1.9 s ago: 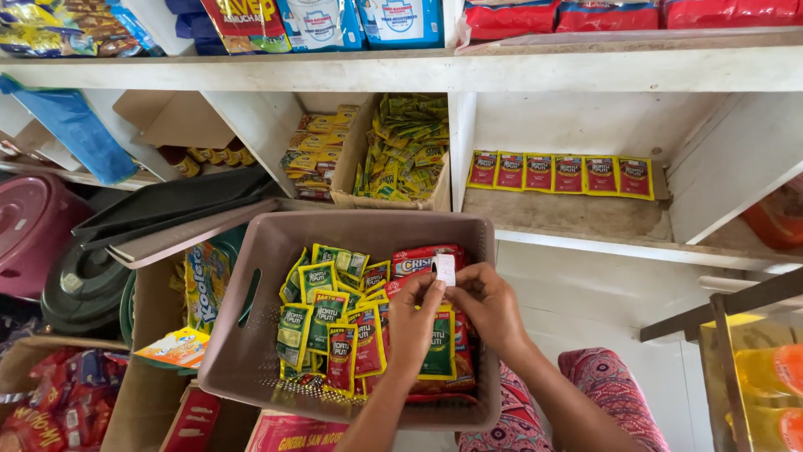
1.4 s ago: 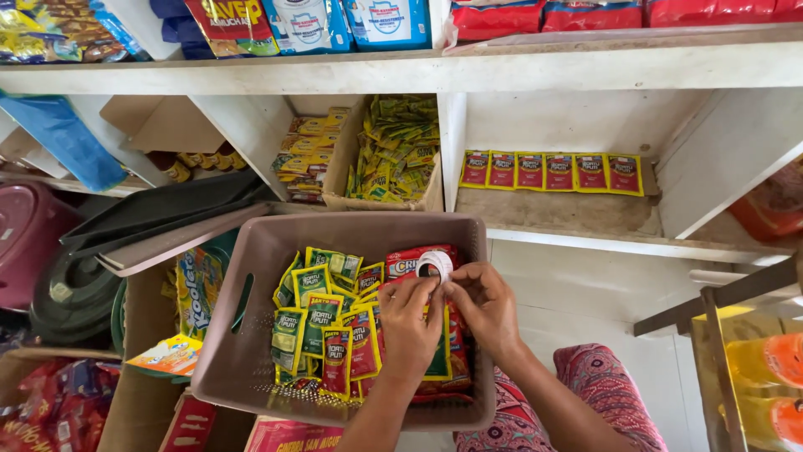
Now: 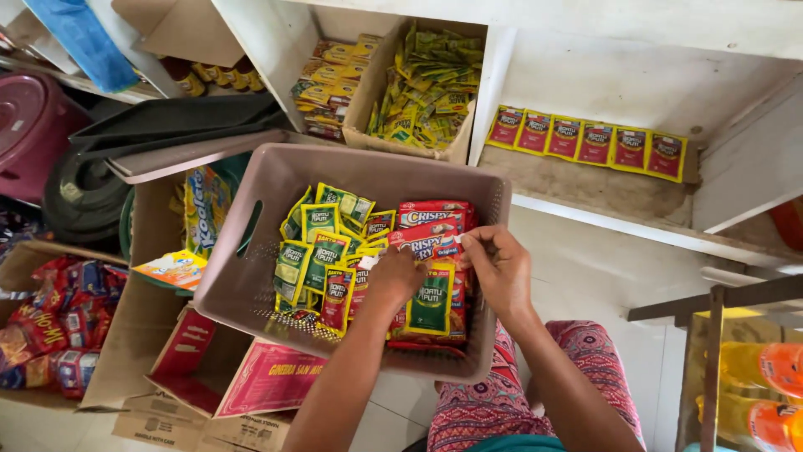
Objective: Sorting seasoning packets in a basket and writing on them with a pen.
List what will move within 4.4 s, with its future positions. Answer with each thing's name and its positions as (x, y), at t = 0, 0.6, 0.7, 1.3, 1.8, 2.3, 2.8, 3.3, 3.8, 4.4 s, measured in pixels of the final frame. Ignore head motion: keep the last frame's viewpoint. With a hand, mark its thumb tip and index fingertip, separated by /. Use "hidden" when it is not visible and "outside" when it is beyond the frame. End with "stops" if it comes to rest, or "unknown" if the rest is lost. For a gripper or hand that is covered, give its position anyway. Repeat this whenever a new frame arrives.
green Datu Puti sachet: (429, 300) (450, 265) (451, 266) (442, 260) (443, 260) (441, 255) (449, 269) stops
left hand: (423, 266)/(410, 258) (430, 240)/(429, 244) (430, 238)/(429, 245) (426, 231)/(423, 241) (428, 233)/(429, 242) (425, 230)/(427, 239) (431, 234)/(433, 240) (445, 245)/(436, 232) stops
right hand: (468, 240)/(468, 238) (471, 239)/(471, 240) (465, 242)/(469, 244) (448, 253)/(458, 250) (445, 254)/(455, 250) (438, 260)/(441, 243) (448, 254)/(469, 210) (457, 248)/(471, 221) stops

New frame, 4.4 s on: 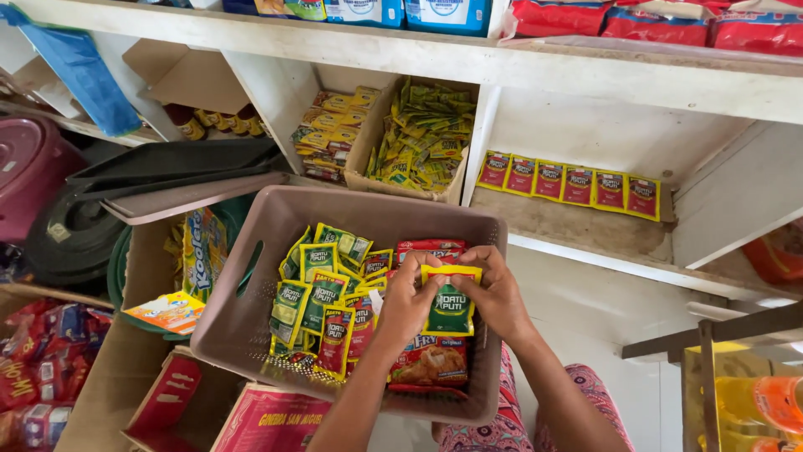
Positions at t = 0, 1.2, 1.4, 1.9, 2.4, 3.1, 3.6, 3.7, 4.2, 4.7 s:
white label sticker roll: (376, 300) (376, 300) (381, 298) (400, 280) (427, 256) (430, 255) (434, 254) stops
green Datu Puti sachet: (449, 301) (442, 325) (445, 324) (437, 347) stops
left hand: (443, 279)/(436, 268) (390, 274)/(396, 262) (371, 284)/(374, 276) (397, 300)/(391, 294) (415, 270)/(410, 267) (427, 272)/(427, 260) stops
right hand: (455, 279)/(463, 259) (439, 303)/(432, 288) (449, 287)/(436, 274) (429, 297)/(436, 281) (427, 270)/(431, 261) (439, 268)/(438, 264) stops

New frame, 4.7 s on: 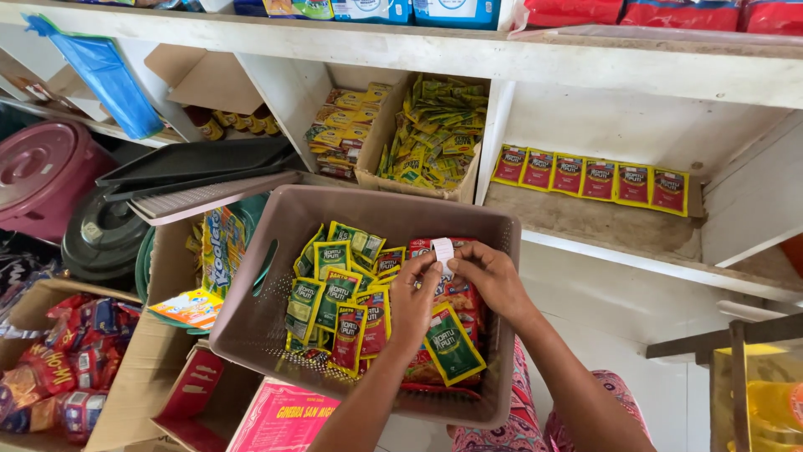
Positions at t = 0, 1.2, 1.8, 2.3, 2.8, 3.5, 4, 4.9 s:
white label sticker roll: (443, 252) (439, 252) (434, 247) (428, 246) (429, 246) (382, 263) (424, 295) (393, 298)
red Datu Puti sachet: (348, 336) (348, 336) (348, 336) (348, 336) (348, 336) (348, 336) (348, 336) (388, 293)
small white label sticker: hidden hidden hidden hidden hidden (451, 251) (451, 254) (428, 260)
left hand: (437, 267)/(438, 256) (434, 265)/(435, 259) (438, 263)/(435, 256) (433, 268)/(431, 258) (429, 262)/(427, 254) (382, 270)/(382, 265) (413, 303)/(416, 289) (337, 297)/(336, 296)
right hand: (454, 262)/(452, 263) (450, 265)/(450, 267) (448, 262)/(450, 255) (449, 260)/(449, 258) (448, 257)/(447, 255) (461, 251)/(457, 255) (461, 256)/(457, 261) (438, 259)/(437, 261)

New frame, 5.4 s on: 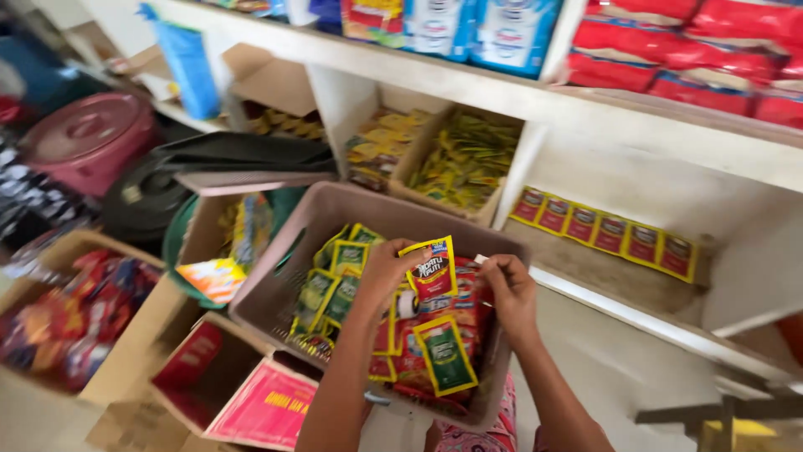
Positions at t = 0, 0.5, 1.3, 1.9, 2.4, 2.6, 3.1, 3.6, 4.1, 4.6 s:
red Datu Puti sachet: (432, 270) (468, 272) (472, 274) (470, 276) (472, 286) (474, 292) stops
left hand: (427, 253)/(424, 254) (451, 256)/(458, 268) (458, 261)/(467, 274) (458, 262)/(468, 271) (454, 259)/(465, 271) (456, 260)/(468, 267) (471, 269)/(472, 269) (473, 274)/(469, 272) (465, 270)/(462, 275) (463, 268)/(457, 281)
right hand: (488, 266)/(485, 268) (478, 269)/(485, 270) (472, 274)/(480, 276) (470, 274)/(476, 273) (487, 267)/(504, 261) (484, 270)/(499, 254) (483, 272)/(498, 262) stops

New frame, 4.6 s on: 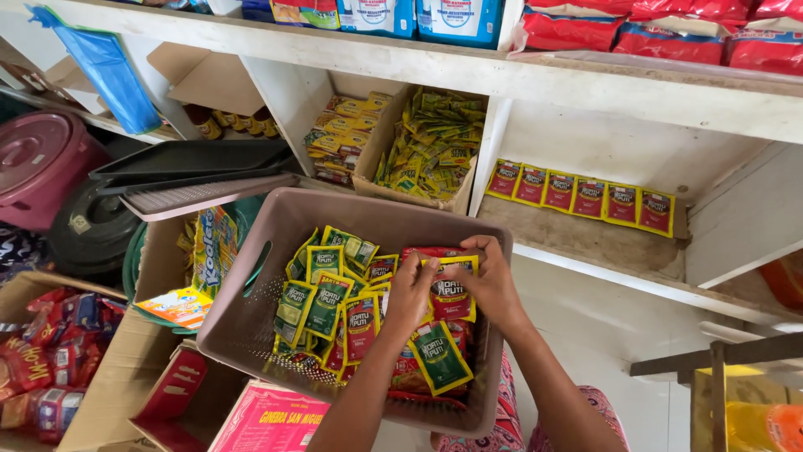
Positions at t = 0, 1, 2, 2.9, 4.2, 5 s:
red Datu Puti sachet: (452, 290) (387, 246) (436, 280) (445, 291) stops
silver pen: hidden hidden (536, 214) (512, 263) stops
left hand: (435, 261)/(431, 275) (373, 239)/(381, 235) (425, 255)/(433, 249) (442, 263)/(447, 259) (428, 263)/(439, 280) (430, 262)/(444, 274)
right hand: (453, 267)/(465, 246) (460, 275)/(459, 270) (482, 230)/(488, 225) (451, 242)/(468, 249) (453, 241)/(476, 262) (452, 242)/(474, 262)

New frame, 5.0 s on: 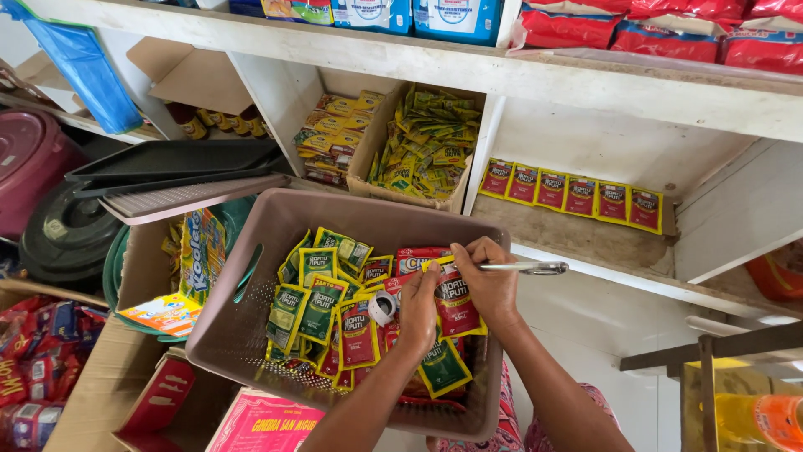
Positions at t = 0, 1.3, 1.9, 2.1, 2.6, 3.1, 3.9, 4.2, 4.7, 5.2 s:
green Datu Puti sachet: (443, 367) (443, 367) (443, 367) (443, 367) (417, 353) (439, 293) (472, 303) (465, 296) stops
red Datu Puti sachet: (457, 299) (456, 295) (417, 284) (372, 270) (380, 284) (437, 349) stops
silver pen: (517, 266) (539, 269) (488, 249) (413, 282) (408, 310) (465, 238) (520, 266) (520, 271) (530, 267) (527, 272)
left hand: (432, 267)/(446, 278) (428, 264)/(443, 268) (397, 249)/(405, 252) (370, 245)/(365, 248) (369, 250)/(365, 248) (401, 255)/(409, 264) (440, 269)/(449, 274) (434, 263)/(442, 264) (435, 265)/(445, 269) (436, 266)/(448, 269)
right hand: (455, 247)/(479, 267) (471, 244)/(487, 256) (450, 242)/(450, 251) (427, 291)/(435, 294) (425, 320)/(421, 311) (444, 262)/(446, 262) (470, 243)/(471, 252) (462, 249)/(470, 249) (460, 250)/(477, 269) (463, 249)/(487, 270)

